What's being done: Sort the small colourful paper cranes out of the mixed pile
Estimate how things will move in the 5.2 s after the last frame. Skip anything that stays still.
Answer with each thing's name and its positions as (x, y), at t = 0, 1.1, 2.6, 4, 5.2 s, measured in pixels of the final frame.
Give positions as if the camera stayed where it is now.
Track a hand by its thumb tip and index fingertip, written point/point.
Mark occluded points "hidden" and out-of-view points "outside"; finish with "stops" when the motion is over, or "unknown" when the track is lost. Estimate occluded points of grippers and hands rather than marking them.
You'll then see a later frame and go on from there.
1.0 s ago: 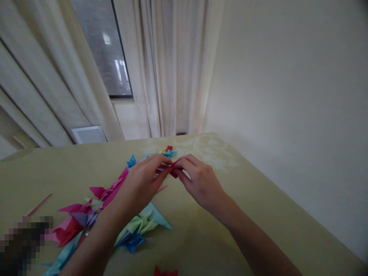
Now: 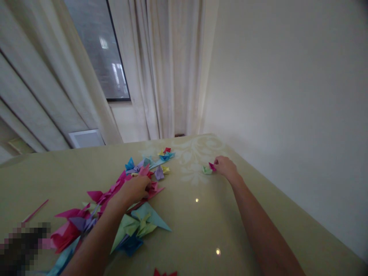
small red origami: (152, 186) (171, 176) hidden hidden (200, 168)
small pink origami: hidden hidden (156, 186) (196, 173) (198, 175)
small yellow origami: (166, 170) (166, 170) (166, 170) (167, 176) (174, 188)
left hand: (143, 195)/(148, 193) (170, 176)/(170, 174) (154, 184)/(155, 187) (163, 178)/(168, 177) (169, 185)/(174, 186)
right hand: (216, 164)/(215, 164) (173, 174)/(173, 173) unknown

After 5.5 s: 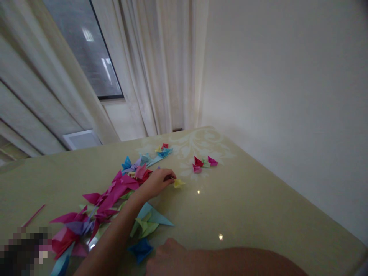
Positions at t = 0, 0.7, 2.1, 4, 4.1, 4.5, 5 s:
small yellow origami: (178, 183) (190, 164) stops
lavender paper crane: hidden (158, 175) (167, 167) (200, 175) (200, 180) (199, 188) (199, 188)
small red origami: (147, 174) hidden hidden (147, 173) (148, 173) (148, 172) (159, 170)
left hand: (174, 180)/(176, 182) (159, 173)/(162, 169) (165, 168)/(168, 168) (146, 173)/(151, 166) unknown
right hand: outside (220, 150)/(219, 151) (172, 160)/(168, 160) (201, 168)/(200, 171) (202, 172)/(199, 174) (197, 173)/(196, 172) (178, 164)/(177, 157)

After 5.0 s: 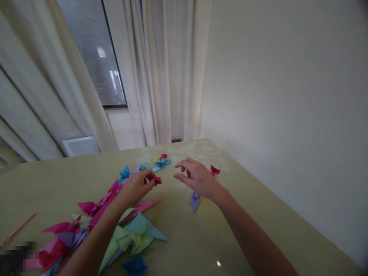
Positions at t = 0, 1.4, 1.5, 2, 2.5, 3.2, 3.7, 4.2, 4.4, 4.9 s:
small red origami: (157, 180) (197, 175) stops
pink paper crane: hidden (141, 180) (155, 180) (174, 180) (206, 179) hidden hidden hidden hidden (204, 186)
red paper plane: (143, 191) (143, 191) (143, 191) (143, 191) (143, 191) (145, 189) (145, 184) (158, 199) (170, 216) (209, 248)
left hand: (155, 181)/(155, 183) (143, 185)/(144, 187) (154, 185)/(153, 188) (172, 188)/(171, 184) unknown
right hand: (175, 175)/(175, 168) (194, 158)/(195, 157) (187, 161)/(187, 160) (176, 180)/(172, 175) (208, 181)/(206, 181) (191, 184)/(192, 178) (182, 192)/(182, 182) (165, 189)/(163, 188) (165, 195)/(166, 202) (208, 238)/(207, 243)

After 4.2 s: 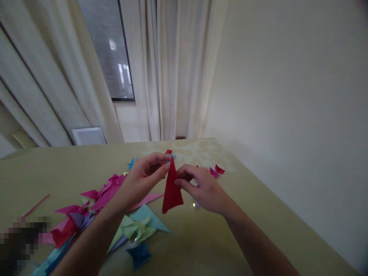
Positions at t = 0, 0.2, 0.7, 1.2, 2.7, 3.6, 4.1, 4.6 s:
red paper plane: (172, 190) (189, 205) (220, 240) (236, 234) stops
pink paper plane: (147, 199) (147, 199) (150, 193) (152, 189) (225, 243) (216, 236) stops
light blue paper plane: (151, 219) (151, 219) (151, 219) (151, 219) (163, 230) (187, 210) (234, 251) (234, 245)
light green paper crane: (141, 228) (141, 228) (141, 228) (141, 228) hidden (187, 220) (195, 212) (202, 208)
left hand: (172, 167)/(172, 163) (173, 185)/(173, 184) (162, 195)/(163, 190) (161, 182)/(159, 183) (160, 228)/(167, 228) (185, 216)/(185, 211) (193, 216)/(197, 210) (198, 210)/(201, 209)
right hand: (173, 183)/(171, 181) (175, 188)/(174, 196) (212, 234)/(210, 239) (211, 218)/(207, 214) (226, 228)/(226, 238) (195, 210)/(184, 197) (221, 235)/(227, 242) (201, 220)/(200, 196)

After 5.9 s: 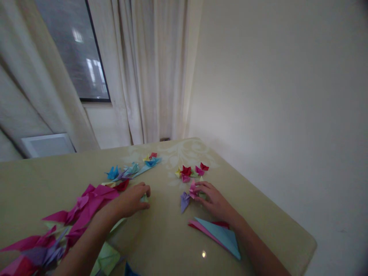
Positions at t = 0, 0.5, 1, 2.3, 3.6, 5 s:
small light green origami: (144, 199) (159, 184) (189, 161) (195, 179) stops
small red origami: (122, 186) (122, 186) hidden (195, 160) (195, 174) (195, 174)
lavender paper crane: (122, 174) hidden hidden hidden (213, 175) hidden
small yellow origami: (109, 184) (109, 184) hidden hidden hidden (165, 182)
left hand: (146, 205)/(148, 199) (162, 190)/(166, 176) (136, 175)/(139, 171) (122, 186)/(131, 175) (121, 188)/(123, 185) (167, 182)/(167, 184)
right hand: (194, 198)/(191, 191) (178, 186)/(177, 172) (188, 165)/(185, 161) (192, 163)/(191, 160) (212, 168)/(213, 167) (179, 181)/(178, 176)

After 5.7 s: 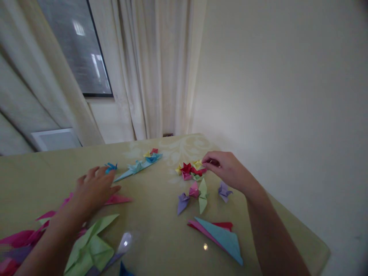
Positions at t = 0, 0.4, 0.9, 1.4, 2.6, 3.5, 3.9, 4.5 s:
small yellow origami: (198, 165) (206, 176) (208, 160) (205, 174) stops
large magenta paper crane: (102, 194) (109, 192) (97, 193) (125, 191) (183, 147) (182, 158) stops
pink paper plane: (118, 200) (118, 200) hidden hidden (146, 193) (158, 181) (197, 178) (246, 237)
left hand: (119, 184)/(117, 174) (108, 189)/(109, 190) (139, 198)/(142, 187) (124, 190)/(123, 192) (143, 190)/(147, 181) (157, 180)/(154, 186) (129, 185)/(128, 179) (125, 186)/(127, 185)
right hand: (205, 165)/(203, 168) (216, 174)/(214, 177) (213, 158)/(210, 160) (198, 158)/(197, 160) (185, 145)/(186, 140) (169, 178)/(168, 181) (214, 175)/(212, 177) (229, 217)/(229, 219)

